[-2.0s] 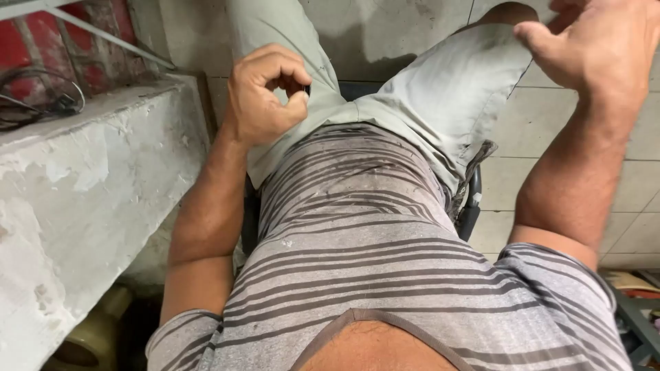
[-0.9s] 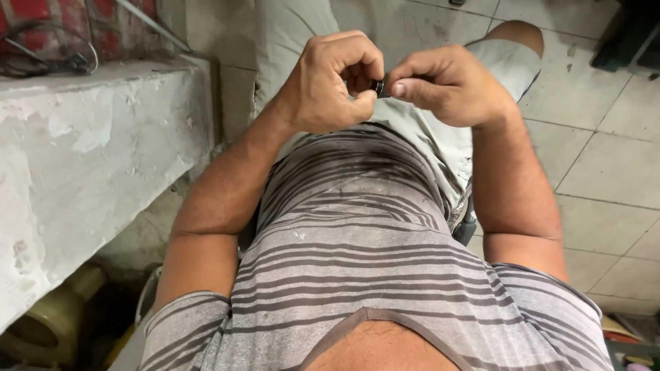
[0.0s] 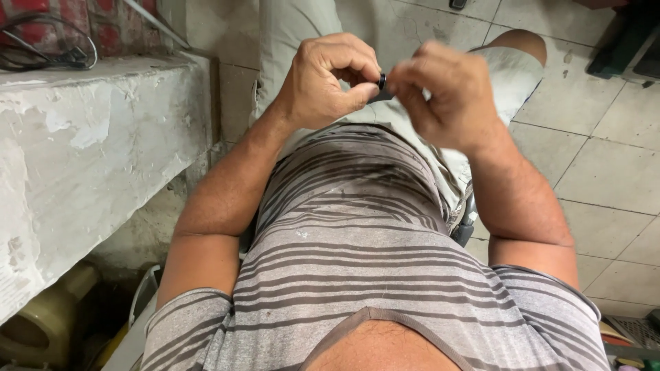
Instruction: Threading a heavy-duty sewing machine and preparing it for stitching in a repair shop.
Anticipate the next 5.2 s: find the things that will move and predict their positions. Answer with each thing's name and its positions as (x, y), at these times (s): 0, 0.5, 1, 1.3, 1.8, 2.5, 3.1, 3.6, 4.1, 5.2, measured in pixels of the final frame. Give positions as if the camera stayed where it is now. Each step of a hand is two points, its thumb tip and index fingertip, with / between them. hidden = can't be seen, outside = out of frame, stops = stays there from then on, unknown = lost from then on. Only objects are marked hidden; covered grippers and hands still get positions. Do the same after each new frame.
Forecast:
small black bobbin: (382, 80) (387, 75) (380, 78) (378, 71) (381, 80) (384, 73) (379, 65) (373, 78) (376, 73) (379, 70)
left hand: (376, 84)/(376, 83) (381, 81)/(379, 79) (372, 78)/(374, 79) (369, 74)/(373, 77) (371, 79)/(372, 80) (374, 79)/(377, 78) (371, 71)/(371, 68) (365, 80)/(367, 80) (367, 76)/(370, 77) (369, 74)/(371, 75)
right hand: (394, 76)/(390, 87) (400, 48)/(395, 55) (378, 97)/(379, 107) (387, 86)/(385, 91) (407, 68)/(398, 77) (392, 101)/(382, 113) (384, 70)/(379, 76) (384, 80)/(379, 90) (382, 91)/(383, 101) (392, 45)/(389, 53)

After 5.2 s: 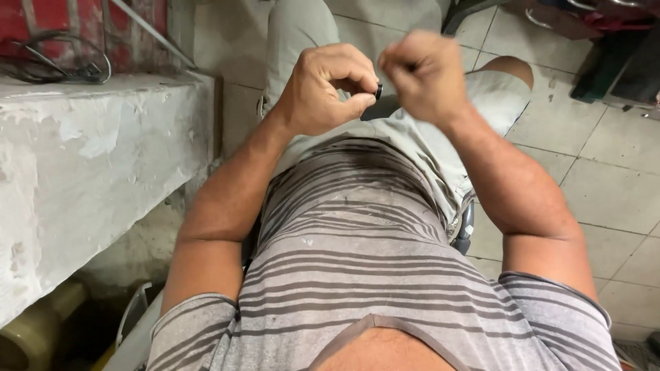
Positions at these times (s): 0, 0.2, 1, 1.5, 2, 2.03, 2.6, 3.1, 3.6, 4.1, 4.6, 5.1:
small black bobbin: (378, 91) (372, 95) (375, 95) (384, 92) (382, 94) (384, 89) (371, 89) (375, 87) (378, 87) (372, 85) (382, 77) (391, 82)
left hand: (370, 94)/(371, 95) (365, 97)/(365, 97) (364, 95)/(368, 99) (374, 93)/(375, 95) (374, 92)/(375, 91) (374, 89)/(376, 89) (363, 92)/(366, 91) (365, 91)/(368, 94) (367, 89)/(369, 90) (363, 88)/(364, 87) (373, 83)/(385, 75) (390, 87)/(388, 87)
right hand: (389, 70)/(387, 76) (380, 113)/(374, 127) (379, 113)/(377, 122) (381, 110)/(386, 121) (403, 64)/(391, 77) (395, 58)/(388, 69) (376, 103)/(375, 114) (386, 115)/(377, 124) (383, 104)/(384, 116) (369, 104)/(366, 111) (386, 86)/(383, 88) (397, 76)/(396, 78)

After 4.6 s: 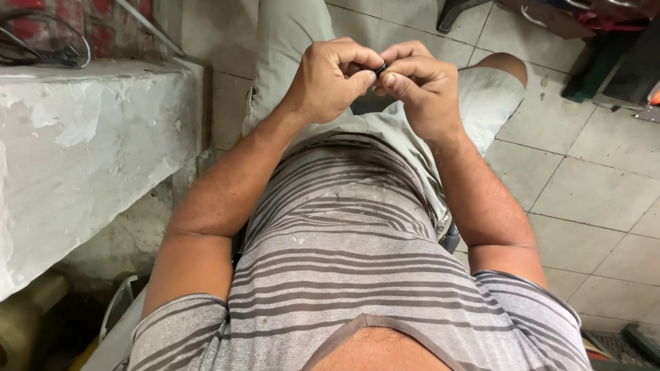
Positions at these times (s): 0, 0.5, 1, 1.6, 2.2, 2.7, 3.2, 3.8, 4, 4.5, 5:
small black bobbin: (379, 70) (389, 75) (393, 79) (393, 84) (388, 80) (388, 82) (389, 78) (388, 83) (384, 80) (382, 76) (376, 99)
left hand: (371, 76)/(383, 68) (388, 80)/(386, 81) (391, 82)/(388, 87) (385, 87)/(388, 88) (383, 84)/(384, 83) (385, 87)/(384, 85) (385, 83)/(383, 81) (382, 83)/(377, 86) (379, 85)/(376, 84) (380, 81)/(378, 80) (369, 93)/(364, 101)
right hand: (384, 80)/(381, 82) (396, 69)/(394, 72) (399, 69)/(397, 72) (400, 64)/(397, 70) (378, 109)/(378, 115) (398, 82)/(389, 95) (389, 79)/(384, 86) (391, 66)/(395, 73) (386, 94)/(384, 109) (385, 87)/(382, 94) (406, 38)/(417, 22)

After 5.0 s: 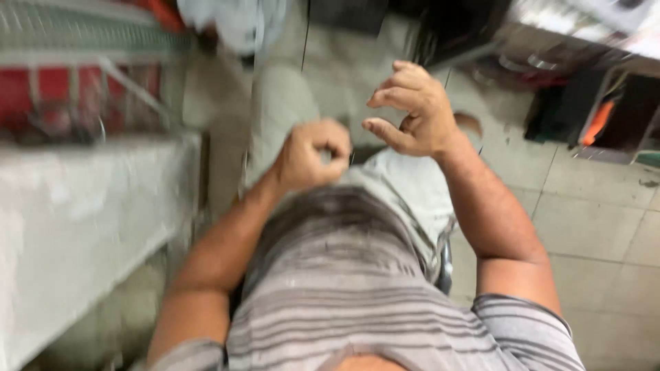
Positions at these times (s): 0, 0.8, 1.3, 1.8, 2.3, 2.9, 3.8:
small black bobbin: (351, 157) (350, 163) (347, 164) (336, 162) (336, 166) (339, 176) (336, 178)
left hand: (345, 152)/(341, 159) (342, 168)/(345, 168) (344, 167)/(345, 163) (334, 166)/(334, 162) (327, 167)/(330, 168) (336, 180)/(337, 176) (328, 182)/(330, 182)
right hand: (369, 110)/(376, 98) outside (390, 75)/(390, 81) (412, 74)/(405, 66) outside (360, 139)/(360, 135) outside

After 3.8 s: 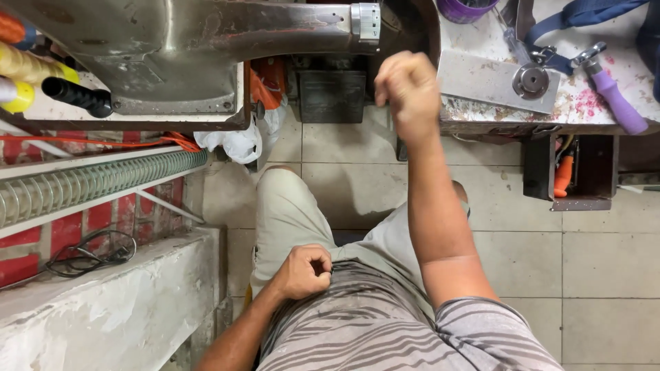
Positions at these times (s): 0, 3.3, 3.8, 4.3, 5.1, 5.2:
small black bobbin: (331, 271) hidden (311, 242) (315, 230) (331, 243) (328, 245)

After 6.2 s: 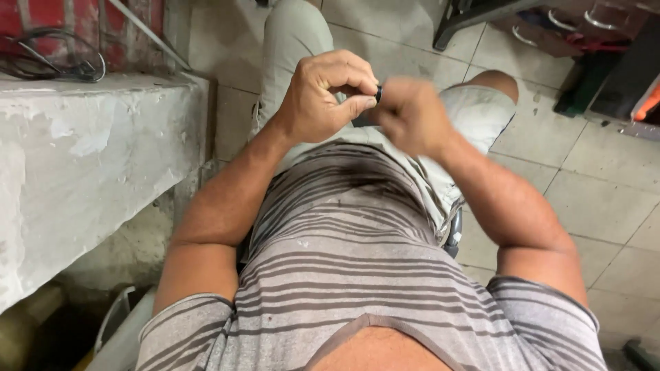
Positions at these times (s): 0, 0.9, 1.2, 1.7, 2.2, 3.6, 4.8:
small black bobbin: (378, 93) (381, 93) (371, 89) (366, 26) outside (300, 61) (376, 76)
left hand: (376, 98)/(372, 96) (383, 94)/(376, 96) (371, 91)/(366, 91) (364, 32)/(359, 28) outside (296, 53)/(294, 54) (369, 81)/(370, 79)
right hand: (385, 105)/(374, 107) (375, 115)/(374, 124) (384, 112)/(372, 122) (381, 32)/(383, 50) outside (441, 90)/(448, 71) (380, 102)/(380, 108)

